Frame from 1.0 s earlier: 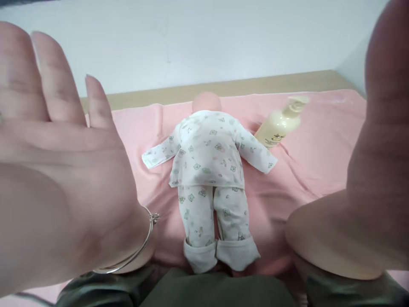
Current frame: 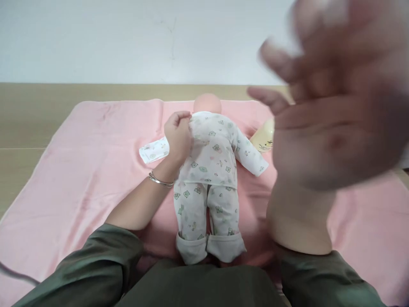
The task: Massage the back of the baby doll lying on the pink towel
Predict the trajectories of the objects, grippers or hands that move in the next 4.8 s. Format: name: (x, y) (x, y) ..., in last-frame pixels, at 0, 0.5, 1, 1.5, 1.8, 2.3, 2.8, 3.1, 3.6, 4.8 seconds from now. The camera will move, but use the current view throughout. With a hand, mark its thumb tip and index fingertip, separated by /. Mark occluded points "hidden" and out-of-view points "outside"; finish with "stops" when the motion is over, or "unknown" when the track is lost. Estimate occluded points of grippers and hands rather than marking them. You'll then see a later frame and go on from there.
left hand: (185, 119)/(189, 113) (191, 128)/(198, 122) (189, 130)/(196, 123) (188, 130)/(195, 123) (189, 129)/(196, 123) (192, 128)/(197, 120) (207, 135)/(205, 124) (197, 126)/(198, 126) (197, 127)/(198, 122) (198, 129)/(200, 120)

